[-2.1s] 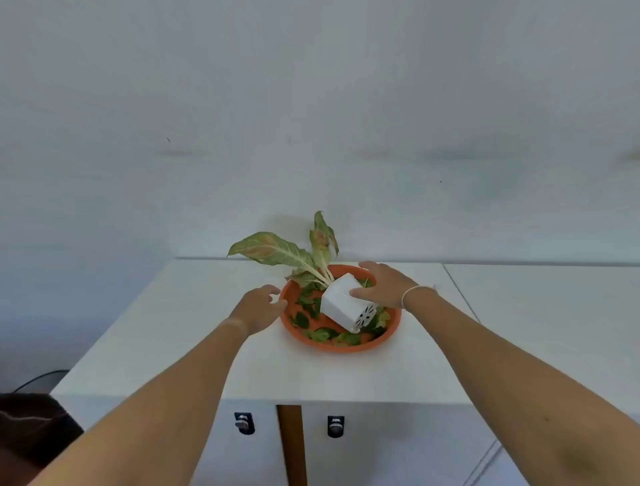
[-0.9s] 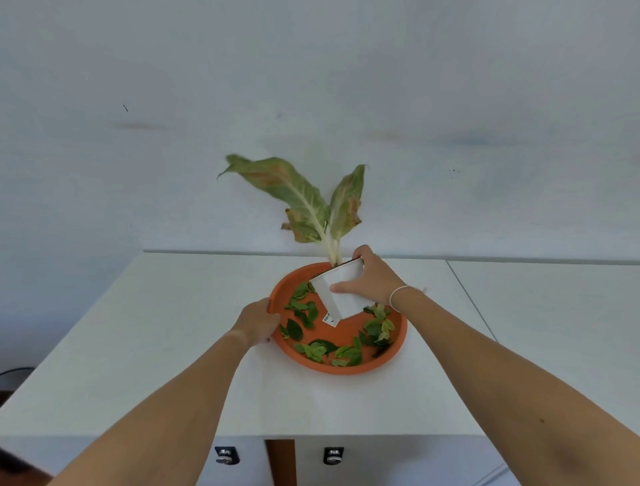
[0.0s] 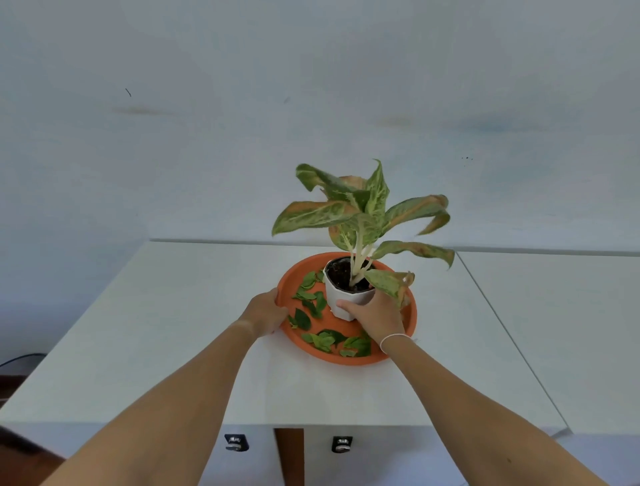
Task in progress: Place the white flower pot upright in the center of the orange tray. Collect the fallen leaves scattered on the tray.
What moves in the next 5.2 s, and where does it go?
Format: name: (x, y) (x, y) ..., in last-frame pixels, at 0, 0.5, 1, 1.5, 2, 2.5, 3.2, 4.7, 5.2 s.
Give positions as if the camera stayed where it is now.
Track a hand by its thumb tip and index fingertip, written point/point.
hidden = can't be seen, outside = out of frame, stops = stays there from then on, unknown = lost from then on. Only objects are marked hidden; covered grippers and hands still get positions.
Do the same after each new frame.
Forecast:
bunch of loose green leaves: (309, 314) (309, 314) (309, 314) (309, 314) (309, 314) (322, 322) (328, 332) (328, 335) (325, 318)
bunch of loose green leaves: (356, 346) (356, 346) (356, 346) (356, 346) (356, 346) (379, 335) (373, 336) (357, 347) (384, 335)
left hand: (285, 307)/(292, 297) (284, 307)/(293, 296) (284, 307)/(291, 295) (283, 309)/(291, 299) (300, 310)/(295, 290) (344, 335)/(320, 290) (340, 340)/(319, 313) (315, 333)/(324, 339) (316, 316)/(327, 333)
right hand: (335, 299)/(364, 279) (328, 295)/(365, 279) (328, 296)/(362, 275) (370, 297)/(399, 267) (373, 308)/(397, 278) (368, 340)/(381, 288) (364, 348)/(377, 312) (365, 337)/(354, 336) (371, 321)/(369, 316)

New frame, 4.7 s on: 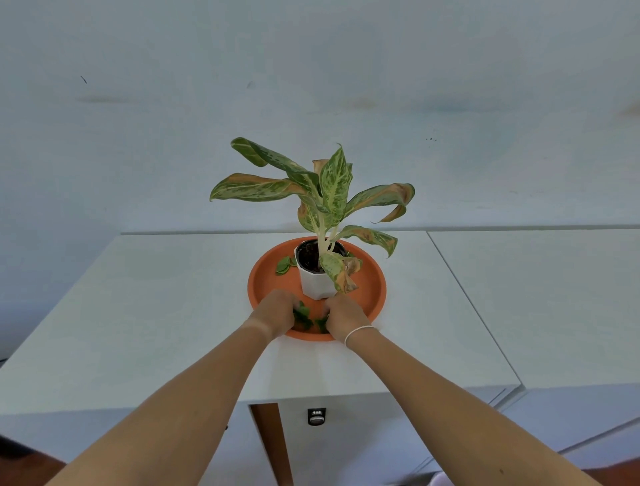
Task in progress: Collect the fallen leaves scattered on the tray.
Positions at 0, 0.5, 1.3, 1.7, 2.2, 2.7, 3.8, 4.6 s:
bunch of loose green leaves: (301, 316) (297, 298) (290, 294) (279, 296) (264, 298) (249, 300) (243, 310) hidden
bunch of loose green leaves: (324, 322) (346, 307) (359, 297) (345, 309) (341, 308) (337, 306) (361, 302) (392, 306)
left hand: (288, 313)/(298, 319) (288, 298)/(299, 313) (294, 292)/(283, 303) (301, 294)/(298, 299) (302, 298)/(298, 305) (250, 301)/(254, 308) (235, 309)/(236, 316) (285, 293)/(277, 303)
right hand: (337, 314)/(327, 315) (342, 300)/(339, 294) (353, 289)/(357, 292) (346, 290)/(346, 300) (347, 296)/(347, 295) (336, 310)/(345, 313) (321, 315)/(333, 331) (380, 299)/(389, 299)

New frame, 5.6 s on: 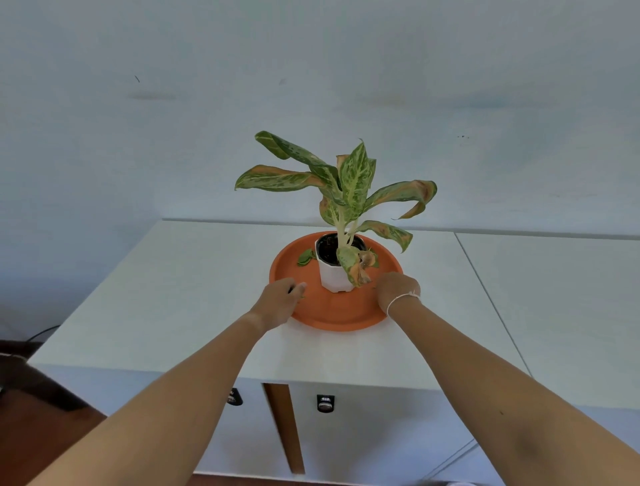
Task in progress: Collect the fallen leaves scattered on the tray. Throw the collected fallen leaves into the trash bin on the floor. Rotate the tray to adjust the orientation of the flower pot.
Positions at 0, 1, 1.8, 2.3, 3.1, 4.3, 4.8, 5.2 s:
bunch of loose green leaves: (291, 290) (443, 364) outside outside outside hidden hidden hidden
bunch of loose green leaves: hidden (487, 376) outside outside outside hidden hidden hidden
left hand: (303, 283)/(290, 297) (460, 338)/(438, 352) outside outside outside (467, 354)/(455, 326) (314, 331)/(314, 308) (322, 316)/(315, 306)
right hand: (371, 282)/(372, 274) (477, 355)/(483, 367) outside outside outside (515, 363)/(528, 341) (378, 330)/(388, 300) (401, 295)/(404, 276)

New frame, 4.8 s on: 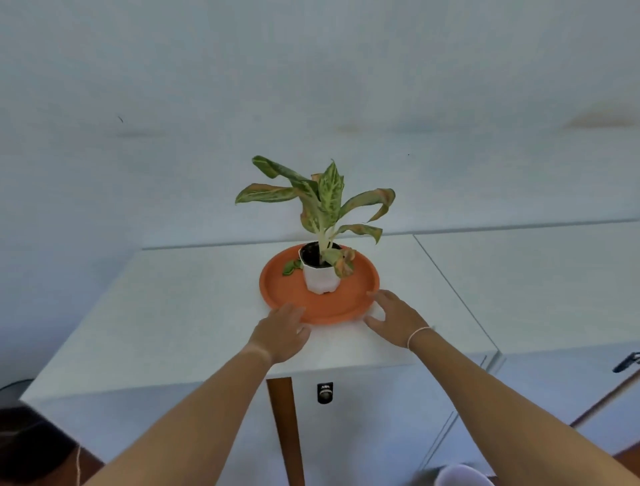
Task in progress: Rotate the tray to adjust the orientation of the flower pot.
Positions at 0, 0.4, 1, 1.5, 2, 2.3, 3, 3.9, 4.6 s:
left hand: (308, 324)/(305, 306) (312, 311)/(304, 306) (301, 308)/(287, 293) (289, 301)/(281, 297) (269, 304)/(269, 298) (261, 303)/(258, 287) (274, 305)/(269, 291) (260, 299)/(256, 287) (269, 304)/(273, 292)
right hand: (363, 316)/(366, 291) (377, 286)/(377, 272) (375, 294)/(375, 295) (348, 308)/(347, 305) (364, 297)/(364, 300) (372, 291)/(369, 293) (357, 301)/(355, 299) (371, 291)/(373, 293) (374, 295)/(370, 300)

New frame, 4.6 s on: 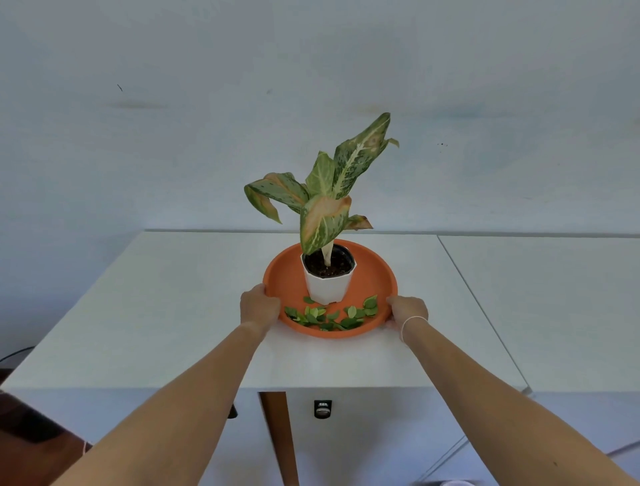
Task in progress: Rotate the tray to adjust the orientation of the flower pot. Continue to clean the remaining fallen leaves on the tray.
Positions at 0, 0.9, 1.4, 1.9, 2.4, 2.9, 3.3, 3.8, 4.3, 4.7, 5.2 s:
small bunch of loose green leaves: (358, 314) (345, 315) (342, 318) (341, 319) (342, 316) (340, 316) (339, 318) (340, 322) (337, 322) (327, 325) (336, 323)
left hand: (270, 305)/(276, 291) (317, 320)/(314, 314) (304, 310)/(306, 317) (305, 311)/(310, 318) (297, 310)/(300, 325) (299, 313)/(292, 323) (301, 313)/(295, 320) (294, 312)/(304, 318) (297, 318)/(296, 330) (302, 315)/(310, 325) (300, 314)/(303, 328)
right hand: (388, 305)/(383, 309) (342, 322)/(359, 326) (347, 319)/(344, 318) (346, 319)/(333, 319) (353, 315)/(321, 301) (349, 313)/(329, 309) (346, 314)/(327, 309) (355, 314)/(345, 321) (351, 314)/(337, 318) (320, 324)/(336, 329) (346, 312)/(337, 321)

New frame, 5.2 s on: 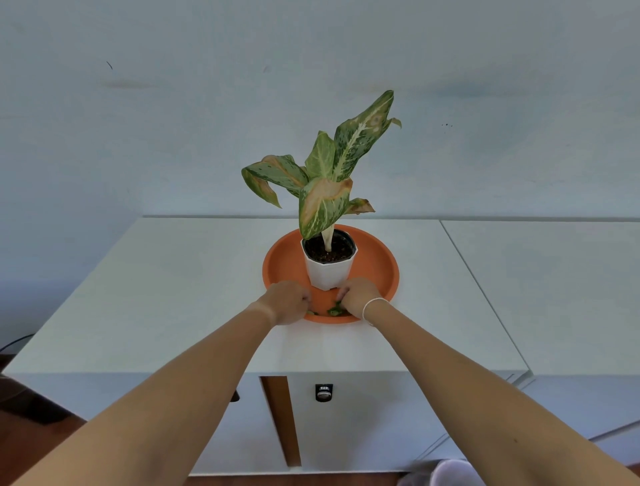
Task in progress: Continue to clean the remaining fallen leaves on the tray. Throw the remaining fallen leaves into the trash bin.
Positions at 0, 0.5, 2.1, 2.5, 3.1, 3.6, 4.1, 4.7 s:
small bunch of loose green leaves: (309, 305) (307, 302) (273, 286) (278, 282) (280, 289) (286, 285) (357, 301) (571, 403)
small bunch of loose green leaves: (337, 309) (373, 284) (354, 291) (374, 271) (363, 293) (364, 290) (434, 307) (622, 459)
left hand: (300, 299)/(304, 314) (314, 295)/(301, 311) (285, 280)/(271, 293) (290, 275)/(276, 289) (291, 282)/(276, 295) (297, 279)/(279, 292) (374, 298)/(355, 310) (585, 403)/(572, 419)
right hand: (347, 298)/(338, 307) (369, 283)/(364, 274) (343, 271)/(345, 244) (376, 270)/(382, 281) (360, 267)/(349, 249) (373, 288)/(367, 300) (427, 303)/(428, 311) (609, 442)/(618, 457)

